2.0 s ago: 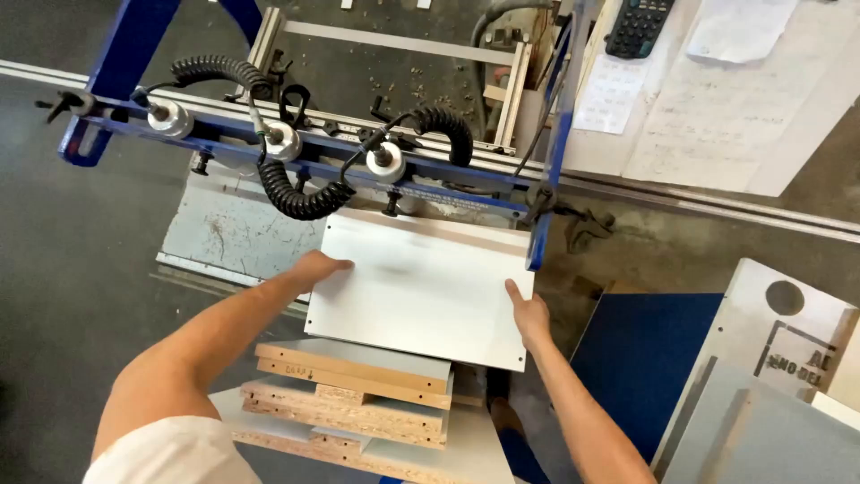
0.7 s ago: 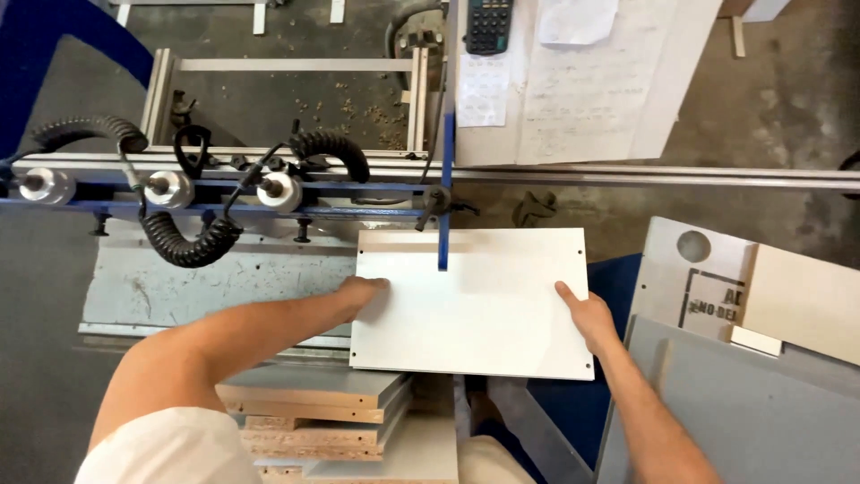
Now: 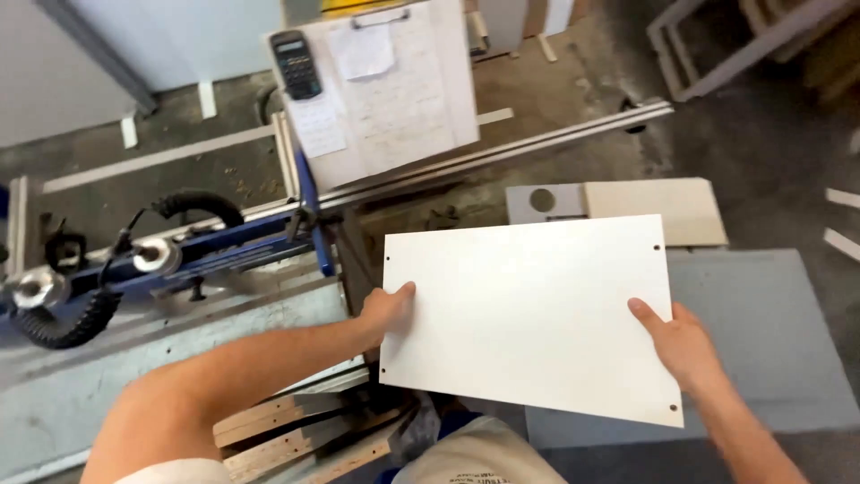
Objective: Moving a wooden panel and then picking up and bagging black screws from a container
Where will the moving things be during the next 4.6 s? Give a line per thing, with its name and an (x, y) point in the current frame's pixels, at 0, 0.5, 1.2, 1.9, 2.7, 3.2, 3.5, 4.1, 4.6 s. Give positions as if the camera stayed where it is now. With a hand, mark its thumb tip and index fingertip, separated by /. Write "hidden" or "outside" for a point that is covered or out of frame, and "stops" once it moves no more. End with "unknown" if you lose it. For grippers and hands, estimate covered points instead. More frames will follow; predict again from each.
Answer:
white wooden panel with corner holes: (527, 316) outside outside outside outside outside outside outside outside
left hand: (410, 283)/(392, 298) (660, 468)/(619, 435) outside outside outside outside outside outside outside
right hand: (635, 300)/(652, 314) outside outside outside outside outside outside outside outside

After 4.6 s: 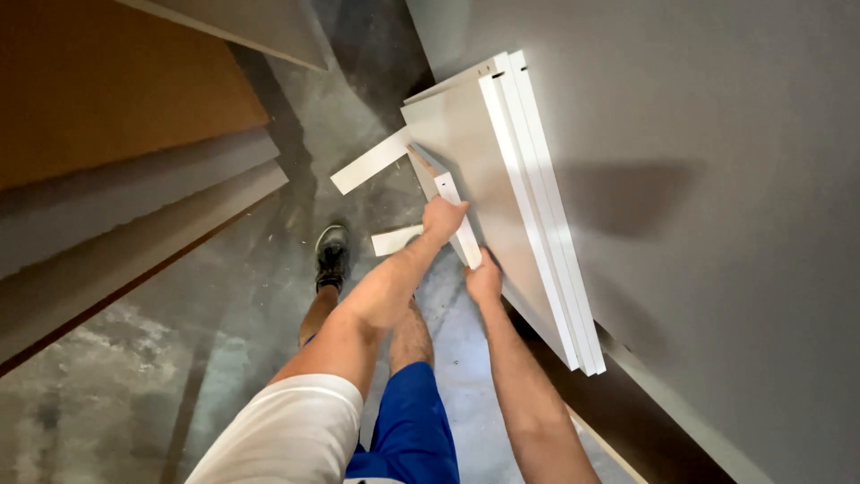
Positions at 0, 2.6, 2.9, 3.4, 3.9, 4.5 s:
left hand: (465, 204)/(446, 204) outside outside outside outside outside
right hand: (468, 267)/(473, 250) outside outside unknown

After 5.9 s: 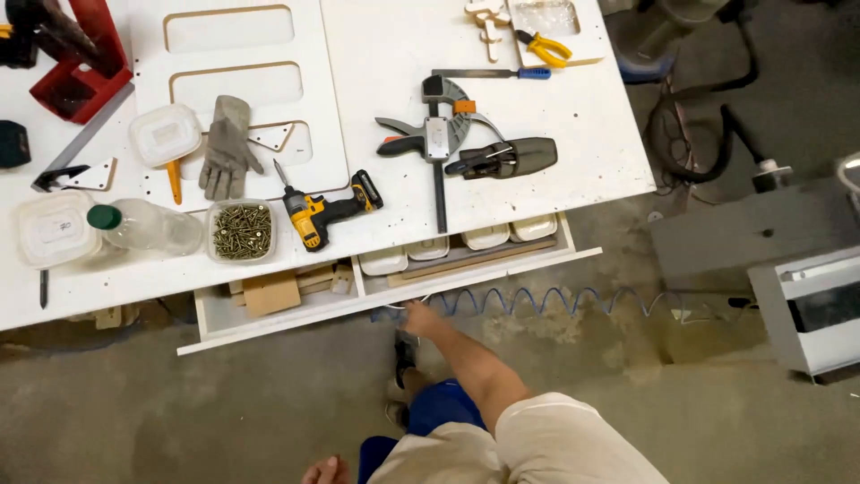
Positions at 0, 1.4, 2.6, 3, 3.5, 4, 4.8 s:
wide drawer with blue front: (383, 289) (392, 307) (385, 328) (386, 328) (396, 322) stops
white lidded plastic container: hidden (404, 308) (404, 308) (404, 308) (404, 308) (404, 308) (380, 273)
right hand: (399, 325)/(405, 305) (475, 374)/(474, 351) (475, 385)/(477, 382) (488, 390)/(488, 387) (485, 381)/(487, 379) (475, 343)/(474, 345) (413, 272)/(415, 277)

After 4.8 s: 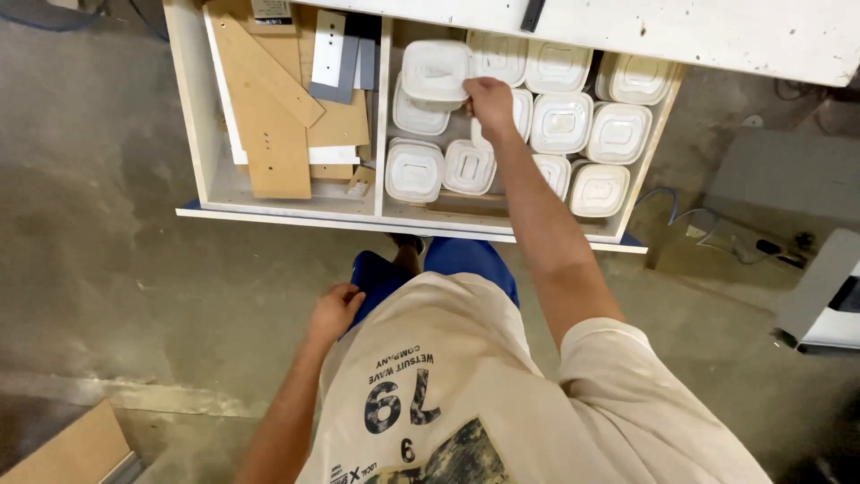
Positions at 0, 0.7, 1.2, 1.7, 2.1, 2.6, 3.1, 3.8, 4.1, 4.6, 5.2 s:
white lidded plastic container: (435, 73) (507, 89) (541, 87) (551, 83) (553, 77) (546, 87) (545, 103) (539, 105) (541, 106) (541, 105) (536, 111)
white lidded plastic container: (419, 113) (419, 113) (431, 88) (435, 92) (437, 90) (430, 79) (429, 77) (429, 77) (429, 77) (429, 77) hidden
white lidded plastic container: (414, 172) (414, 172) (414, 172) (414, 172) (414, 172) (414, 172) (420, 176) (421, 171) (419, 190) (426, 161) (428, 87)
left hand: (362, 294)/(356, 290) (380, 251)/(377, 248) (421, 75)/(423, 66) (406, 120)/(409, 113) (408, 121)/(410, 110) (423, 87)/(420, 77) (406, 186)/(404, 181) (412, 156)/(421, 139) (410, 179)/(417, 166) (417, 157)/(414, 147) (421, 72)/(424, 53)
right hand: (466, 85)/(465, 93) (543, 112)/(541, 105) (556, 133)/(557, 130) (556, 136)/(555, 132) (557, 129)/(555, 126) (556, 135)/(556, 124) (552, 152)/(554, 139) (548, 151)/(551, 139) (550, 151)/(553, 138) stops

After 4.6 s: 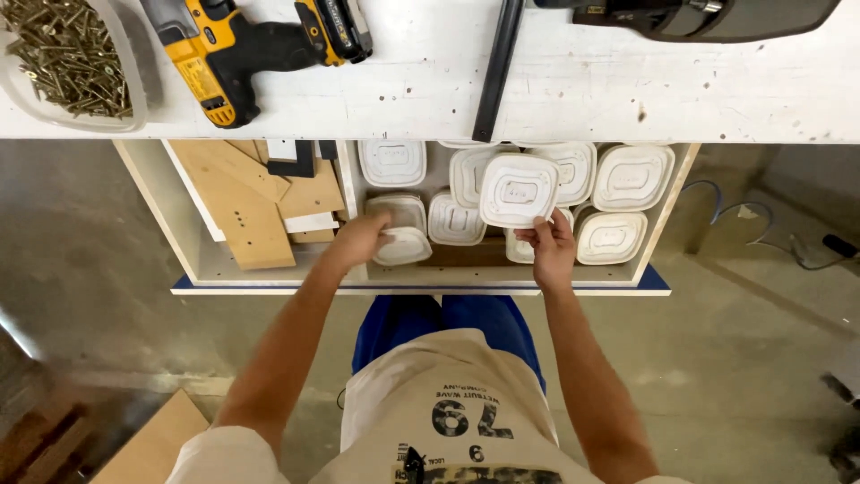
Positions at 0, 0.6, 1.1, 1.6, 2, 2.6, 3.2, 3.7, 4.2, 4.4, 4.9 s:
white lidded plastic container: (519, 191) (516, 192) (510, 196) (422, 250) (387, 235) stops
white lidded plastic container: (400, 245) (394, 165) (384, 166) stops
white lidded plastic container: (468, 175) (468, 175) (468, 175) (468, 175) (468, 175) (468, 175) (464, 217) (449, 245) (461, 177) (461, 177) (463, 186)
left hand: (392, 239)/(388, 227) (385, 146)/(385, 126) (393, 230)/(397, 203) (392, 243)/(390, 229) (376, 255)/(369, 236) (386, 275)/(382, 245) (393, 283)/(389, 258) (403, 289)/(398, 266) (398, 288)/(393, 265) (397, 287)/(392, 264) (407, 282)/(401, 260)
right hand: (540, 219)/(544, 203) (541, 220)/(549, 205) (531, 222)/(535, 210) (448, 261)/(450, 250) (415, 246)/(420, 232) (470, 240)/(471, 232) (465, 241)/(472, 230) (455, 268)/(460, 255) (463, 204)/(465, 199) (467, 205)/(463, 213) (564, 112)/(567, 115)

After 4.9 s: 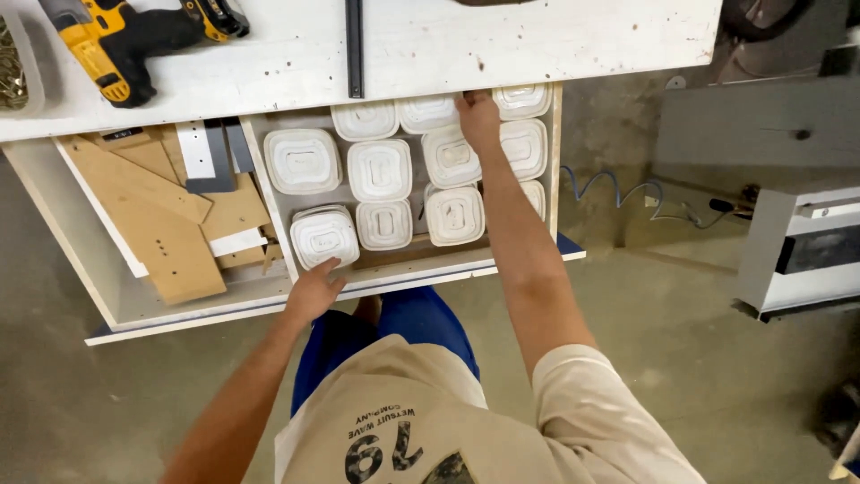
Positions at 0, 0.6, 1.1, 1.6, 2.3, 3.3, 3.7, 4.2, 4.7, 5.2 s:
white lidded plastic container: (430, 113) (464, 111) (459, 130) (353, 247) (327, 264) (315, 266) (314, 271) (319, 268) (332, 265) (336, 263)
white lidded plastic container: (365, 120) (365, 120) (365, 120) (365, 120) (382, 120) (432, 129) (428, 131) (387, 167) (394, 185) (367, 125)
left hand: (343, 275)/(336, 259) (350, 266)/(342, 249) (356, 257)/(352, 246) (353, 251)/(342, 248) (330, 272)/(328, 263) (327, 269)/(320, 261) (324, 275)/(319, 267) (324, 269)/(307, 262) (322, 259)/(314, 243) (318, 262)/(309, 245)
right hand: (455, 99)/(460, 104) (496, 98)/(504, 114) (496, 140)/(489, 140) (414, 181)/(418, 185) (414, 109)/(411, 115) (443, 116)/(440, 111) (431, 121)/(428, 116) (421, 140)/(416, 132) (436, 172)/(439, 165) (394, 107)/(403, 120)

